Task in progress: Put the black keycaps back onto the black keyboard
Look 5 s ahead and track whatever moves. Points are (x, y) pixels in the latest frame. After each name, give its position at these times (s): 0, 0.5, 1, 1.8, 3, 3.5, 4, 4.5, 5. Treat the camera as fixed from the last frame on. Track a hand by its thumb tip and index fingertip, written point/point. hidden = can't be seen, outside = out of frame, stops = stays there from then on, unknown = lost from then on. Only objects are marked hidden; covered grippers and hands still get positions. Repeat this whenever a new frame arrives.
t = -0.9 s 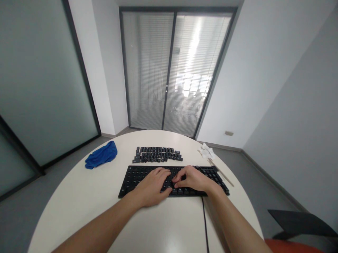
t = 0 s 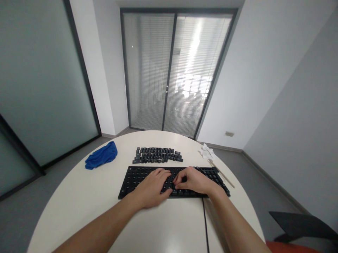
black keycap: hidden hidden hidden (168, 160) (168, 160) (168, 160) (169, 160) (169, 180) (169, 181)
left hand: (170, 190)/(174, 177) (170, 190)/(174, 177) (171, 191)/(174, 178) (171, 190)/(173, 177) (171, 191)/(173, 177) (171, 190)/(173, 178) (168, 187)/(172, 174) (166, 179)/(170, 175) (165, 178)/(170, 177)
right hand: (176, 188)/(175, 188) (179, 187)/(176, 188) (178, 187)/(176, 189) (174, 186)/(174, 167) (174, 168)/(174, 167) (170, 161)/(168, 158) (171, 161)/(169, 159) (172, 183)/(170, 181) (172, 186)/(169, 184)

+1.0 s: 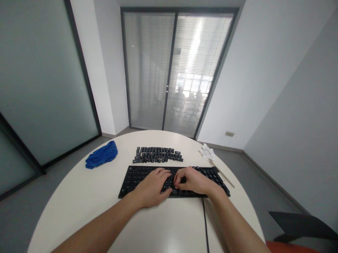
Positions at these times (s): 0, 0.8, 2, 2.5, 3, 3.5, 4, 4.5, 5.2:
black keycap: hidden (168, 160) (168, 160) (168, 159) (169, 160) (169, 179) (169, 181) stops
left hand: (171, 190)/(174, 178) (171, 190)/(173, 177) (171, 190)/(173, 177) (171, 190)/(173, 178) (168, 187)/(172, 173) (166, 178)/(169, 175) stops
right hand: (178, 187)/(176, 189) (174, 185)/(174, 167) (174, 167)/(174, 166) (170, 161)/(168, 158) (171, 160)/(169, 159) (172, 183)/(169, 181) (172, 185)/(169, 184) stops

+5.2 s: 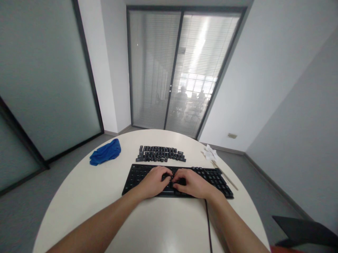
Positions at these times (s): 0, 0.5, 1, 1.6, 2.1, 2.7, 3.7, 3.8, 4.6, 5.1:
black keycap: (172, 182) (172, 182) (173, 184) (174, 186) (174, 189) (174, 189) (174, 189) (174, 189) hidden hidden
black keycap: hidden hidden (166, 160) (166, 160) (166, 160) (166, 160) (166, 158) (167, 158) (175, 177) (175, 184)
left hand: (169, 177)/(173, 176) (169, 178)/(172, 175) (171, 180)/(170, 169) (170, 183)/(169, 169) (171, 182)/(171, 172) (169, 180)/(165, 168) (166, 180)/(164, 168) (166, 180)/(164, 168) (162, 175)/(165, 172) (163, 176)/(166, 172)
right hand: (175, 186)/(173, 184) (173, 184)/(172, 186) (174, 182)/(176, 163) (174, 186)/(175, 167) (177, 177)/(174, 168) (174, 171)/(170, 168) (168, 159)/(167, 157) (169, 159)/(168, 157) (175, 180)/(173, 175) (176, 188)/(174, 184)

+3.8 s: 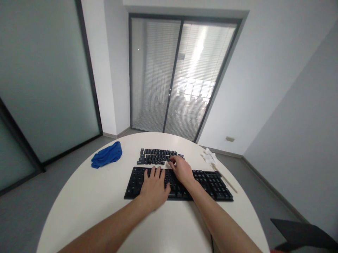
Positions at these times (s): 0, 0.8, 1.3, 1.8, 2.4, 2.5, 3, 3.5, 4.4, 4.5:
black keyboard: (178, 184) (185, 186) stops
black keycap: (169, 162) (177, 180) (177, 187) (178, 187) (178, 189) stops
right hand: (171, 162)/(170, 160) (178, 183)/(176, 179) (179, 191)/(177, 187) (179, 189)/(178, 186) (179, 192)/(179, 193) (179, 192)/(179, 192) (178, 191)/(178, 191) (182, 195)/(179, 194) (179, 184)/(179, 185) (179, 182)/(179, 183)

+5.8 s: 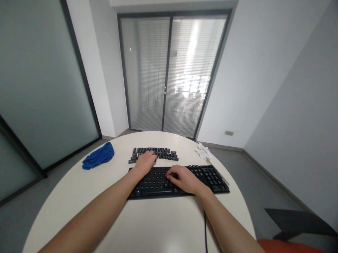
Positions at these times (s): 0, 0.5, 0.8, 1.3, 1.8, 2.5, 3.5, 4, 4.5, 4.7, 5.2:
black keycap: (155, 160) (163, 173) (161, 181) (162, 184) (162, 185) (161, 184) (161, 184) (162, 184) hidden hidden hidden
black keycap: hidden hidden (150, 160) (150, 160) (150, 160) (150, 160) (150, 160) (150, 160) (152, 160) (152, 160) (158, 171)
left hand: (154, 162)/(156, 162) (163, 174)/(165, 172) (161, 184)/(163, 182) (162, 185)/(164, 185) (158, 196)/(165, 186) (153, 196)/(160, 185) (159, 189)/(160, 185) (148, 165)/(151, 163) (151, 160)/(154, 161) (151, 160)/(153, 161) (156, 173)/(159, 170)
right hand: (169, 177)/(167, 178) (169, 177)/(166, 177) (168, 176)/(166, 177) (168, 176)/(167, 177) (168, 180)/(166, 179) (163, 195)/(162, 185) (164, 195)/(163, 186) (164, 189)/(161, 180) (165, 188)/(162, 180) (165, 188)/(162, 180) (167, 180)/(161, 178)

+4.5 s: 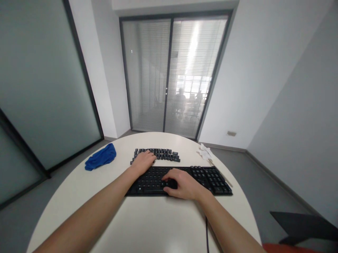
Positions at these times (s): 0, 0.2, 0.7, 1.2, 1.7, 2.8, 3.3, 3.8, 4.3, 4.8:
black keycap: (153, 161) (153, 161) (160, 173) (158, 182) (158, 182) stops
left hand: (152, 161)/(155, 162) (152, 161)/(155, 162) (158, 174)/(161, 172) (157, 183)/(161, 181) (157, 184)/(160, 183) (157, 183)/(160, 185) (156, 183)/(160, 183) (157, 183)/(159, 183) (158, 184)/(161, 187) (155, 189)/(159, 179)
right hand: (167, 190)/(163, 181) (167, 190)/(163, 181) (169, 182)/(163, 179) (168, 182)/(163, 180) (168, 182)/(163, 181) (167, 182)/(162, 182) (166, 186)/(162, 184) (166, 185)/(162, 184) (166, 185)/(162, 184) (164, 197)/(158, 185)

